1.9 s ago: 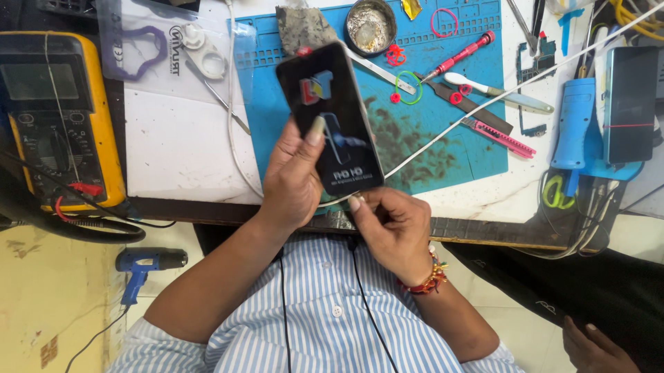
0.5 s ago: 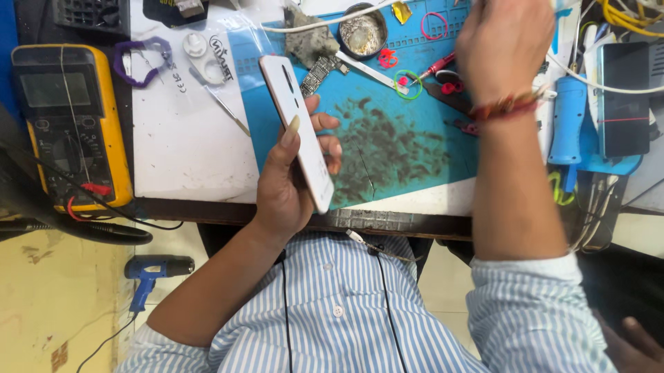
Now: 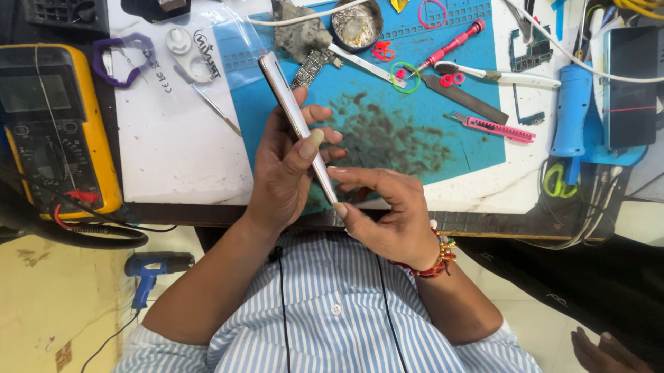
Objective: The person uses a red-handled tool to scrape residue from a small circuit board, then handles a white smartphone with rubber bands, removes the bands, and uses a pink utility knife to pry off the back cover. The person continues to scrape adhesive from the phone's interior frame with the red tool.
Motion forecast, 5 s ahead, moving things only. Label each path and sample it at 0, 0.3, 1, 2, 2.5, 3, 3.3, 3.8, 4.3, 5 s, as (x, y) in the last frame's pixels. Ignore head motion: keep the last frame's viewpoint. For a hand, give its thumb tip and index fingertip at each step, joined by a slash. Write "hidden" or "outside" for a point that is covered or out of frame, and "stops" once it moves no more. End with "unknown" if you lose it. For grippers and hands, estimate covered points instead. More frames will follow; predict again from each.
white smartphone: (299, 130) (303, 132) (305, 137) (350, 153) (353, 151) (350, 153) (351, 153) (352, 153) (351, 153) (354, 159)
pink utility knife: (496, 128) (496, 128) (496, 128) (491, 130) (492, 141) (485, 168) (472, 159) (464, 168) (466, 158) (492, 123)
left hand: (311, 140)/(303, 92) (318, 147)/(305, 93) (326, 164)/(303, 101) (354, 189)/(337, 115) (359, 183)/(323, 105) (356, 188)/(333, 113) (357, 190)/(336, 113) (358, 190)/(336, 113) (358, 187)/(335, 115) (375, 194)/(367, 120)
right hand: (340, 206)/(336, 168) (343, 205)/(338, 172) (344, 209)/(343, 173) (498, 146)/(500, 130) (500, 145)/(496, 134) (451, 148)/(451, 139) (441, 142)/(442, 124) (433, 140)/(434, 127) (432, 138)/(430, 127) (458, 125)/(443, 121)

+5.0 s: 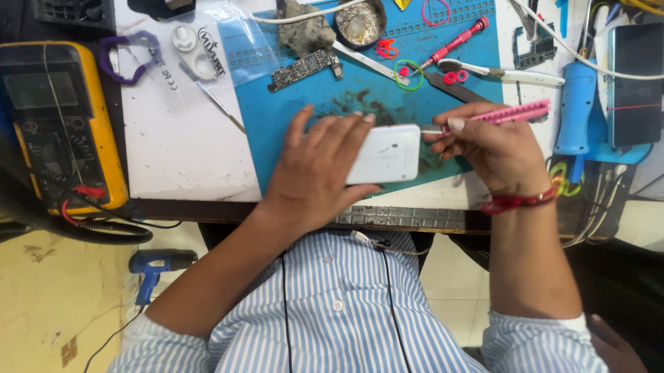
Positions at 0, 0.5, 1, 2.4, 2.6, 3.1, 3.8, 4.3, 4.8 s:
white smartphone: (353, 155) (346, 163) (340, 155) (394, 121) (394, 135) (397, 159) (400, 154) (366, 200) (362, 210)
phone back cover, white outside and grey inside: (358, 155) (350, 164) (345, 155) hidden hidden hidden hidden (358, 207) (345, 247)
pink utility knife: (492, 118) (482, 141) (460, 121) stops
left hand: (375, 191)/(366, 117) (369, 196)/(384, 128) (365, 189)/(373, 116) (428, 153)/(422, 116) (424, 164)/(409, 144) (420, 160)/(400, 141) (394, 154)/(386, 137) (341, 145)/(403, 174) (340, 161)/(387, 174)
right hand: (458, 121)/(443, 117) (434, 157)/(421, 152) (502, 148)/(541, 108) (447, 156)/(465, 146) (438, 170)/(463, 161) (466, 141)/(477, 140) (394, 172)/(414, 167) (384, 184)/(412, 175) (367, 240)/(378, 233)

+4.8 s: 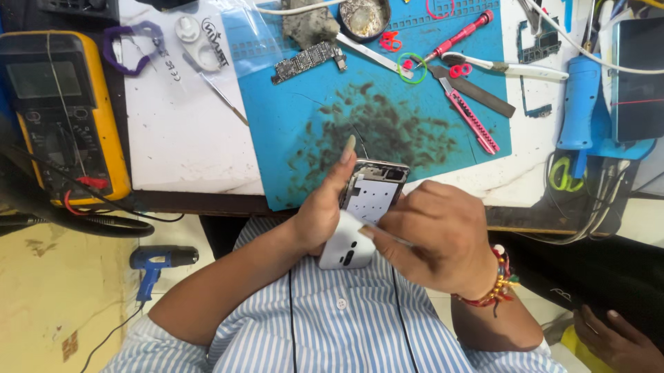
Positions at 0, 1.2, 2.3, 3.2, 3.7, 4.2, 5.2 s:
white smartphone: (367, 205) (312, 134) (360, 152) (361, 138) stops
phone back cover, white outside and grey inside: (351, 240) (363, 283) (533, 67) (559, 23) (537, 22) stops
red precision screwdriver: (458, 37) (458, 37) (458, 37) (458, 37) (448, 10) (515, 12) (545, 67)
dark flat metal file: (476, 94) (476, 94) (476, 94) (476, 94) (476, 94) (476, 94) (473, 60)
green rubber band: (412, 68) (412, 68) (412, 68) (412, 68) (414, 68) (431, 61) (427, 65)
left hand: (346, 156)/(392, 170) (248, 68)/(345, 101) (401, 140)/(395, 123) (343, 181)/(311, 106) (343, 182)/(309, 105) (366, 146)/(352, 91) (440, 11)/outside
right hand: (373, 233)/(385, 226) (397, 321)/(400, 318) (514, 125)/(526, 91) (486, 11)/(502, 16) (441, 26)/(459, 36) (497, 10)/(504, 22) (542, 61)/(538, 51)

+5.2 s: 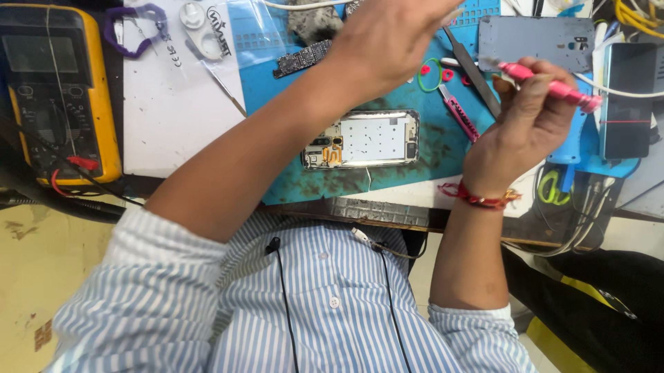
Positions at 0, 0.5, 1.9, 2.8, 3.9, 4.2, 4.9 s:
white smartphone: (360, 140) (346, 142) (340, 143) (341, 144) (354, 142) stops
red precision screwdriver: (545, 85) (363, 116) (333, 115) (340, 111) (299, 122) hidden hidden
dark flat metal file: (473, 73) (459, 73) stops
left hand: (444, 21)/outside (318, 164)/(288, 94) (330, 186)/(292, 100) (330, 186)/(295, 100) (308, 158)/(289, 125) stops
right hand: (539, 78)/(535, 68) (357, 124)/(393, 90) (350, 117)/(342, 96) (355, 115)/(354, 86) (306, 126)/(307, 112) (293, 115)/(284, 94) (299, 102)/(283, 82)

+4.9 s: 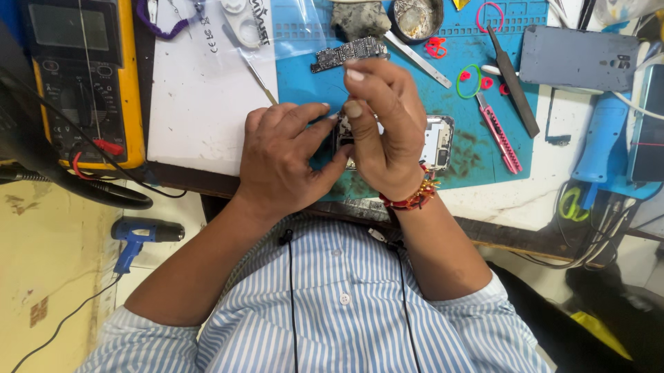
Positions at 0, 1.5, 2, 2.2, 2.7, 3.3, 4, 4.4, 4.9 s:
red precision screwdriver: hidden (387, 122) (382, 131) (375, 151) hidden hidden hidden (368, 146) (409, 141)
left hand: (345, 152)/(330, 121) (326, 126)/(326, 117) (328, 131)/(325, 119) (330, 133)/(327, 123) (330, 126)/(331, 112) (311, 128)/(325, 79) (328, 144)/(338, 104) (322, 154)/(338, 113) (335, 159)/(335, 123)
right hand: (354, 97)/(347, 75) (404, 126)/(427, 99) (392, 138)/(413, 113) (389, 158)/(409, 137) (344, 173)/(346, 165) (336, 163)/(335, 155) (357, 156)/(350, 142) (382, 148)/(400, 121) (426, 146)/(458, 125)

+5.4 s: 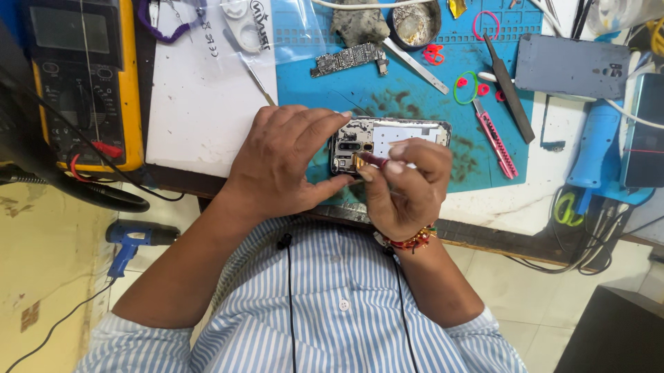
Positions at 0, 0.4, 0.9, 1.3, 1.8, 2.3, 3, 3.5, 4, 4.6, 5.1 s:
white smartphone: (390, 146) (391, 148) (390, 147) (389, 148) (389, 145) (390, 142) (385, 144) (374, 143) (378, 145) (382, 140) (382, 142)
red precision screwdriver: (380, 162) (368, 151) (361, 152) (367, 146) (369, 144) (372, 142) hidden hidden (537, 177) (400, 150) (396, 168)
left hand: (345, 183)/(342, 111) (346, 184)/(344, 110) (343, 184)/(344, 108) (343, 184)/(342, 108) (344, 183)/(343, 107) (343, 183)/(344, 107) (346, 187)/(341, 114) (343, 186)/(335, 113) (350, 193)/(342, 138) (333, 167)/(335, 137) (330, 144)/(328, 132)
right hand: (378, 166)/(395, 160) (382, 151)/(380, 141) (364, 157)/(365, 143) (376, 153)/(372, 139) (381, 148)/(383, 131) (383, 151)/(387, 128) outside outside (546, 176)/(614, 166) (409, 156)/(450, 134) (398, 177)/(434, 162)

